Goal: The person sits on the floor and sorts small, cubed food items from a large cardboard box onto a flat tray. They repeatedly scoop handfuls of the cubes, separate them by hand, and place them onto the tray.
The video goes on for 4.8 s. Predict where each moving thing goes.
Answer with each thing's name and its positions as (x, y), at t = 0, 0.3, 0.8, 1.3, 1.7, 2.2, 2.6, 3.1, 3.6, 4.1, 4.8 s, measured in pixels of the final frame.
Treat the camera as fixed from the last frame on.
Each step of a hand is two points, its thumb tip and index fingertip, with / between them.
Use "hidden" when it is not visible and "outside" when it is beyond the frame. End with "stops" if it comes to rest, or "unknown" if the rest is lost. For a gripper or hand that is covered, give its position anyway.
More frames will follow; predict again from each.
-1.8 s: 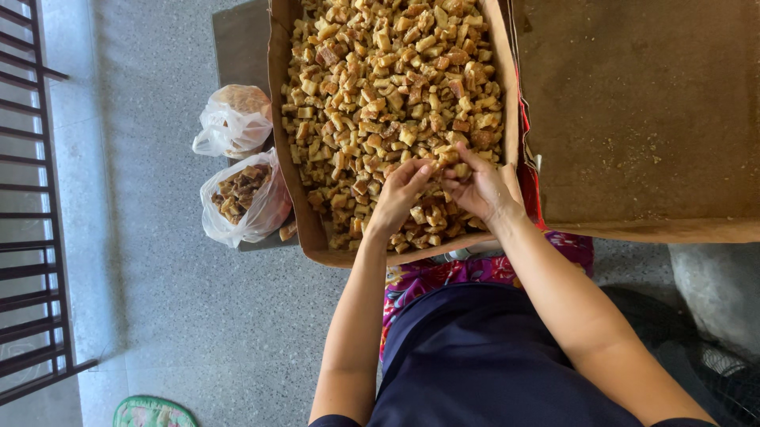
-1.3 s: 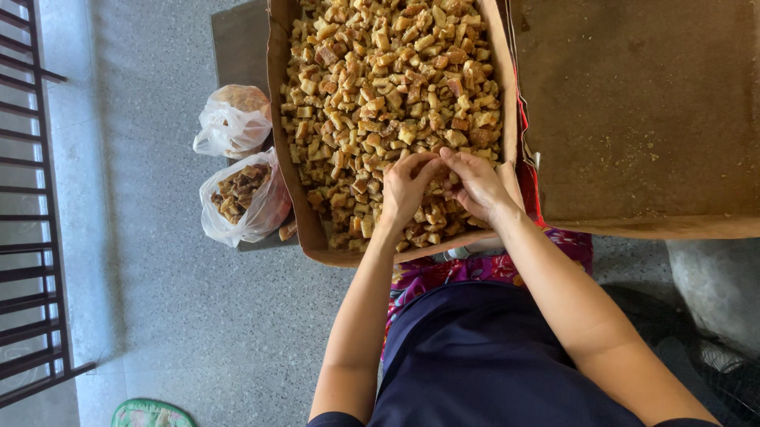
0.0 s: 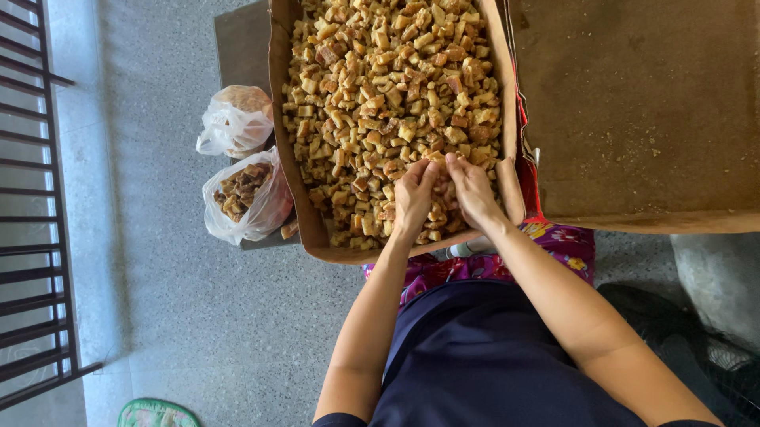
handful of golden food cubes: (438, 166) (440, 164) (462, 175) (469, 166) (476, 160) (553, 136) (626, 113) stops
handful of golden food cubes: hidden hidden hidden hidden hidden hidden hidden (466, 158) (465, 156) (458, 169) (499, 160)
left hand: (434, 165)/(438, 163) (423, 167)/(433, 156) (422, 166)/(430, 153) (447, 149)/(454, 137) (458, 172)/(454, 152) (424, 159)/(376, 117) (416, 185)/(397, 145) (406, 129)/(400, 126) (446, 161)/(443, 152) (439, 154)/(437, 153) (409, 133)/(403, 120)
right hand: (451, 155)/(439, 177) (451, 158)/(439, 164) (466, 159)/(472, 174) (495, 135)/(458, 131) (502, 136)/(465, 133) (609, 99)/(639, 79) (448, 167)/(458, 139) (489, 131)/(461, 138) (491, 132)/(457, 131) (470, 142)/(448, 151) (522, 128)/(498, 136)

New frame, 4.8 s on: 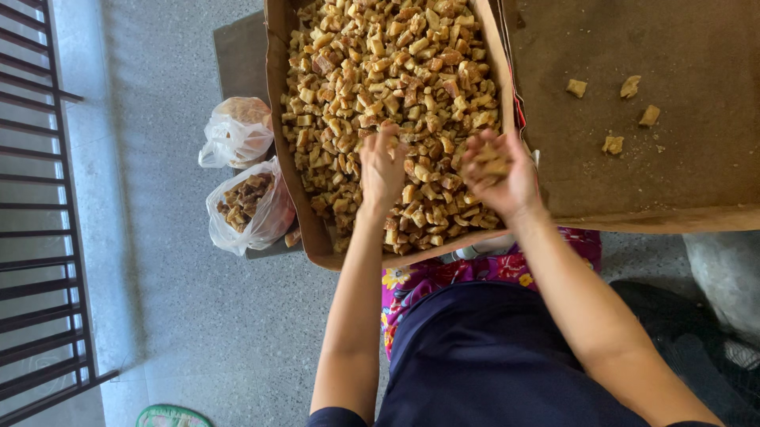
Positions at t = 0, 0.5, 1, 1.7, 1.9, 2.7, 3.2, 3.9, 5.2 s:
handful of golden food cubes: (489, 163) (624, 76) (624, 76) (624, 76) (624, 76) (624, 76) (624, 76) hidden hidden
handful of golden food cubes: hidden hidden hidden (452, 168) (455, 168) (456, 171) (465, 167) (611, 69) hidden
left hand: (401, 139)/(395, 126) (437, 180)/(416, 152) (422, 190)/(412, 151) (418, 151)/(426, 119) (425, 157)/(431, 128) (437, 163)/(442, 152) (403, 154)/(383, 126) (425, 197)/(413, 158) (434, 153)/(415, 116)
right hand: (513, 129)/(488, 138) (564, 108)/(544, 109) (463, 160)/(460, 152) (476, 135)/(442, 134) (481, 136)/(443, 131) (494, 135)/(448, 138) (499, 128)/(460, 134) (536, 109)/(513, 111) (508, 117)/(478, 108)

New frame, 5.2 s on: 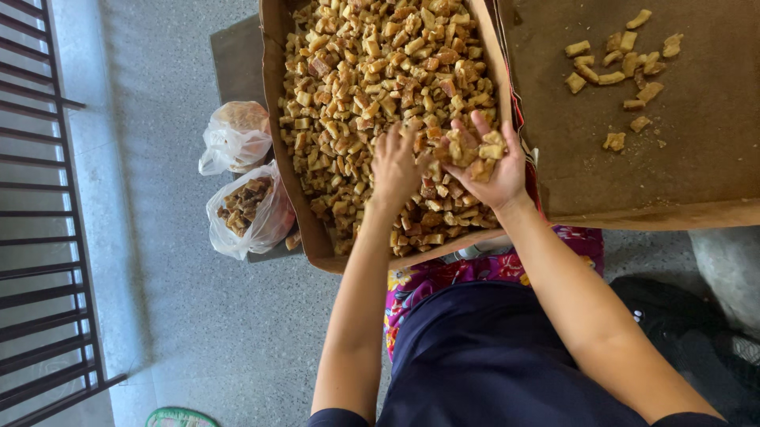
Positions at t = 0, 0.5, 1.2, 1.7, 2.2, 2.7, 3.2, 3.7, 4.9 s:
handful of golden food cubes: (473, 152) (483, 151) (460, 167) (464, 161) (613, 112) hidden hidden hidden hidden
left hand: (434, 157)/(415, 120) (411, 181)/(398, 153) (454, 146)/(467, 141) (396, 158)/(392, 146) (483, 183)/(476, 121) (472, 179)/(460, 131) (437, 222)/(415, 178) (414, 184)/(413, 164) (422, 178)/(415, 157)
right hand: (508, 120)/(478, 112) (518, 118)/(485, 111) (490, 134)/(453, 133) (497, 129)/(461, 131) (647, 129)/(578, 115) (584, 96)/(615, 72) (453, 182)/(457, 166) (450, 166)/(446, 155) (489, 141)/(461, 133)

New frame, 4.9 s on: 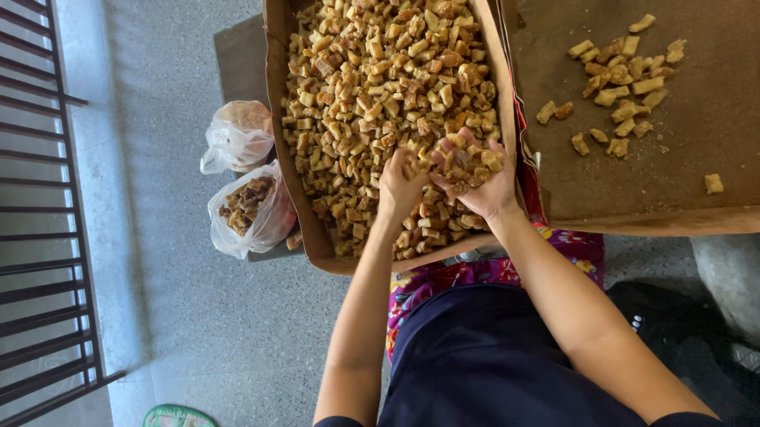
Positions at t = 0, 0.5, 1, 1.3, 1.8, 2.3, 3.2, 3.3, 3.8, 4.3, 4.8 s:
handful of golden food cubes: (468, 165) (470, 162) (471, 160) (473, 157) (557, 120) hidden hidden hidden hidden hidden hidden
left hand: (426, 176)/(419, 155) (439, 133)/(438, 121) (462, 188)/(468, 171) (453, 184)/(461, 165) (412, 172)/(409, 154) (426, 140)/(441, 124) (233, 197)/(230, 192) (229, 202)/(230, 195) (332, 149)/(332, 147) (275, 164)/(275, 165) (266, 161)/(263, 161)
right hand: (493, 140)/(466, 131) (496, 137)/(466, 135) (497, 141)/(464, 136) (496, 139)/(477, 132) (588, 83)/(561, 102) (575, 108)/(612, 75) (420, 200)/(427, 165) (423, 198)/(427, 164) (431, 190)/(430, 161) stops

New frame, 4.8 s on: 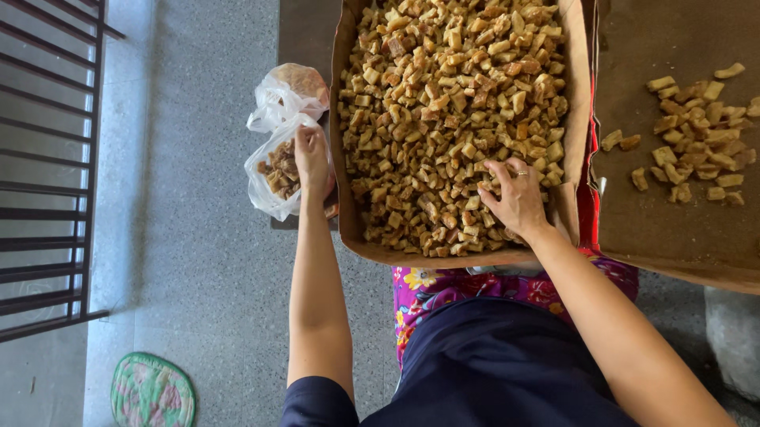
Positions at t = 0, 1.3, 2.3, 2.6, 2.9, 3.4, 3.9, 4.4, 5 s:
handful of golden food cubes: hidden (515, 169) (516, 175) (505, 183) (510, 181) (639, 144) hidden hidden hidden
open white plastic bag of dark food pieces: (285, 170) (301, 166) stops
left hand: (318, 130)/(315, 129) (429, 132)/(450, 141) (520, 195)/(523, 185) (487, 167)/(487, 162) (495, 168)/(492, 151) (492, 172)/(468, 127) (472, 199)/(465, 159) (523, 143)/(522, 148) (514, 197)/(520, 170)
right hand: (478, 194)/(487, 162) (548, 146)/(523, 137) (544, 153)/(521, 147) (530, 160)/(501, 158) (527, 158)/(506, 156) (664, 118)/(645, 119) (627, 140)/(620, 142) (561, 148)/(524, 140) (558, 150)/(527, 140)

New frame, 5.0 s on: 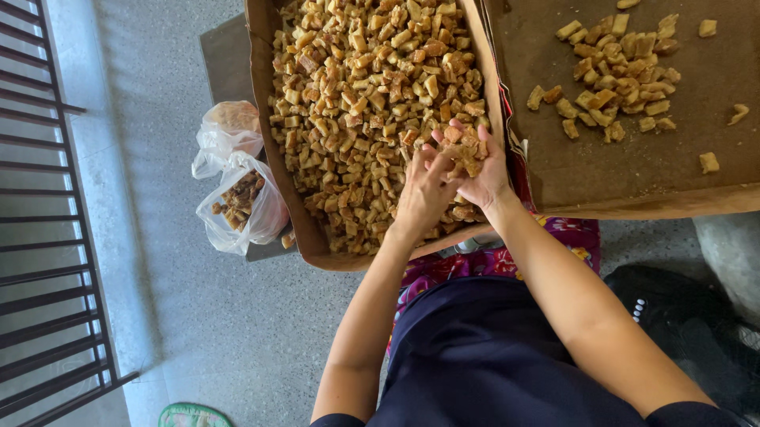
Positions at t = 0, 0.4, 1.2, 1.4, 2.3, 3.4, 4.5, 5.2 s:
left hand: (452, 183)/(451, 155) (424, 166)/(426, 150) (443, 225)/(409, 184) (440, 218)/(411, 175) (413, 149)/(420, 141) (415, 151)/(421, 141) (477, 181)/(445, 123) (465, 213)/(458, 164)
right hand: (484, 126)/(453, 123) (489, 123)/(453, 121) (537, 112)/(555, 92) (448, 179)/(442, 141) (481, 130)/(442, 131) (479, 131)/(442, 128) (616, 63)/(649, 48) (464, 176)/(463, 161)

